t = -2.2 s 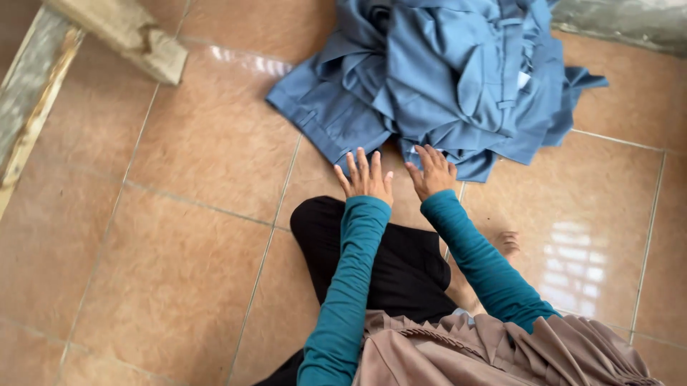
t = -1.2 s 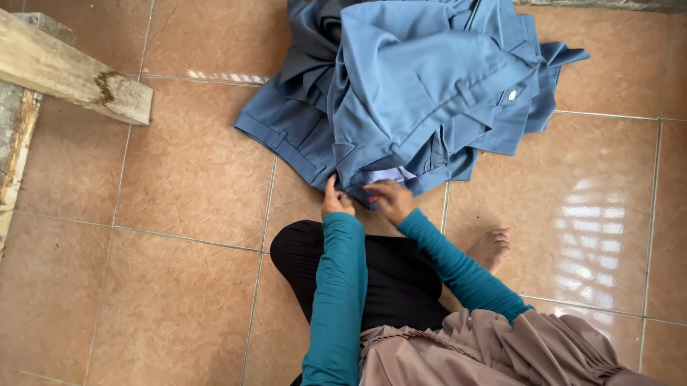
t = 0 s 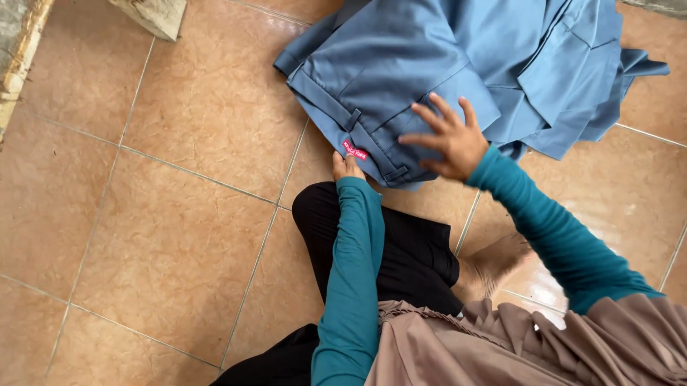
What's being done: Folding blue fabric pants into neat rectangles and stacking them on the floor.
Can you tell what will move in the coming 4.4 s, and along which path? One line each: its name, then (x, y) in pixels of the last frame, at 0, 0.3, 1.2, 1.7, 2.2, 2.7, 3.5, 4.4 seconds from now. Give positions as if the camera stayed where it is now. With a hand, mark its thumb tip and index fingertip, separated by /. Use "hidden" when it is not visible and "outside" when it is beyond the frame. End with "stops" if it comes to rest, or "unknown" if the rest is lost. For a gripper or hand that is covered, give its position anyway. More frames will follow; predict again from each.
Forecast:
blue fabric pants: (435, 75) (429, 73) (434, 75) (440, 82) (413, 94) (323, 144) (268, 204) (223, 262)
left hand: (349, 154)/(340, 147) (345, 154)/(322, 142) (326, 160)/(325, 156) (316, 152)/(290, 158) (280, 188)/(251, 197) (220, 273)/(210, 295) (230, 280)/(218, 274) (193, 332)/(170, 338)
right hand: (423, 160)/(403, 137) (419, 161)/(411, 152) (389, 37)/(396, 40) (345, 151)/(345, 130) (325, 143)/(327, 120) (262, 210)/(242, 190) (258, 271)/(238, 266) (255, 285)/(238, 281)

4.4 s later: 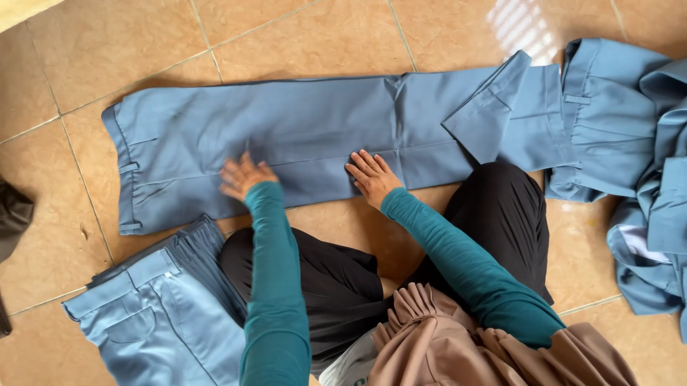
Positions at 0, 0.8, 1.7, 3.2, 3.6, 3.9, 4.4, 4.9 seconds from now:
blue fabric pants: (338, 139) (287, 139) (274, 136) (281, 135) (281, 126) stops
left hand: (266, 165)/(249, 151) (266, 166)/(258, 144) (314, 142)/(304, 125) (324, 143)/(315, 127) (348, 112)/(346, 90) (302, 80)/(299, 61) (361, 100)/(360, 78) (413, 125)/(402, 98)
right hand: (353, 182)/(346, 165) (359, 169)/(352, 157) (460, 136)/(461, 116) (471, 119)/(484, 103) (426, 96)/(435, 76) stops

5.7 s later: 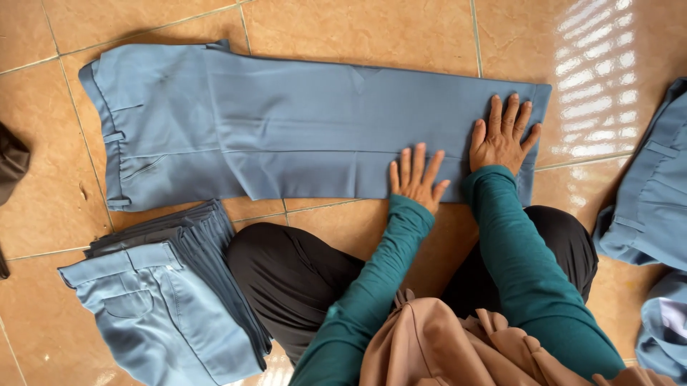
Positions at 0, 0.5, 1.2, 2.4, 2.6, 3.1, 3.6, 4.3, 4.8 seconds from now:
blue fabric pants: (311, 129) (311, 129) (317, 135) (323, 132) (323, 132) (323, 132) (334, 133) (328, 140) (424, 166)
left hand: (443, 180)/(437, 152) (346, 157)/(316, 145) (358, 84)/(335, 60) (408, 149)/(399, 120) (343, 139)/(324, 118) (378, 135)/(366, 109) (372, 127)/(362, 106) (363, 129)/(353, 113) (474, 161)/(467, 142)
right hand: (479, 122)/(497, 97) (479, 123)/(496, 98) (479, 124)/(496, 101) (480, 124)/(498, 99) (480, 124)/(497, 99) (482, 123)/(499, 100) (503, 135)/(530, 114) (513, 150)/(523, 137) outside/(663, 161)

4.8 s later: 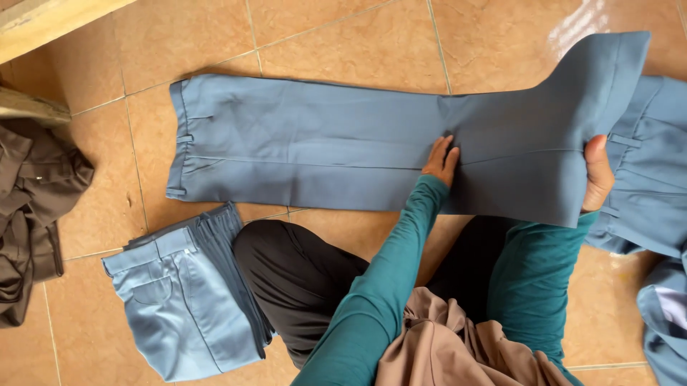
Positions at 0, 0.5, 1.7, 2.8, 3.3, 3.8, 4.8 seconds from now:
blue fabric pants: (403, 148) (372, 141) (333, 139) (326, 140) (326, 140) (326, 140) (332, 130)
left hand: (455, 152)/(450, 137) (423, 130)/(436, 127) (370, 154)/(365, 134) (346, 136)/(331, 120) (346, 138)/(330, 123) (345, 135)/(327, 120) (386, 198)/(350, 166)
right hand: (598, 137)/(577, 107) (473, 134)/(478, 112) (418, 138)/(422, 122) (441, 106)/(460, 82) (411, 164)/(427, 143) (424, 165)/(442, 143) (485, 166)/(513, 143)

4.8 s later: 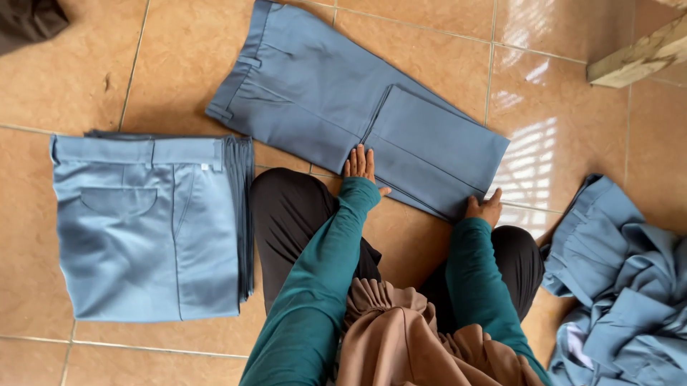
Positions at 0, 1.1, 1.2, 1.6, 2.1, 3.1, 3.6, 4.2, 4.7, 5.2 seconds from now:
blue fabric pants: (360, 113) (416, 161) (406, 162) (407, 154) (420, 157) (415, 155) (408, 147) stops
left hand: (390, 193)/(370, 151) (432, 239)/(422, 230) (427, 238)/(412, 239) (432, 243)/(423, 242) (360, 168)/(346, 156) (347, 187)/(351, 163) (383, 164)/(379, 144) (376, 166)/(376, 143) (383, 159)/(381, 136) (383, 157)/(380, 134)
right hand: (471, 197)/(499, 186) (490, 153)/(512, 137) (442, 151)/(460, 128) (430, 197)/(444, 178) (441, 188)/(450, 162) (445, 176)/(456, 155) (400, 178)/(409, 159) (370, 155)/(378, 133) (466, 118)/(483, 107) (398, 112)/(405, 90)

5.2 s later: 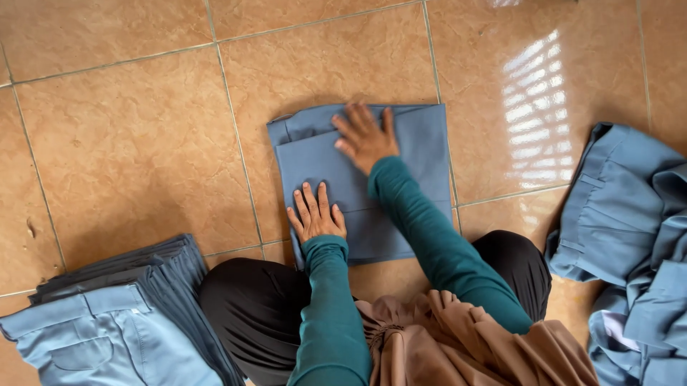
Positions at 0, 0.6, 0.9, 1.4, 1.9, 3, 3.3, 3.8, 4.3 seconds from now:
blue fabric pants: (363, 182) (363, 182) (363, 182) (363, 182) (363, 182) (369, 195) (358, 231) (345, 196) (352, 186)
left hand: (333, 207)/(320, 185) (332, 205)/(318, 183) (332, 203)/(319, 183) (334, 202)/(320, 182) (334, 206)/(321, 186) (323, 228)/(296, 221) (327, 288)/(323, 266) (386, 211)/(350, 184) (288, 224)/(284, 209)
right hand: (334, 147)/(332, 120) (379, 152)/(385, 127) (371, 157)/(386, 134) (413, 200)/(427, 179) (414, 203)/(427, 180) (406, 276)/(424, 221) (419, 265)/(402, 230) (394, 238)/(399, 222) (411, 222)/(419, 208)

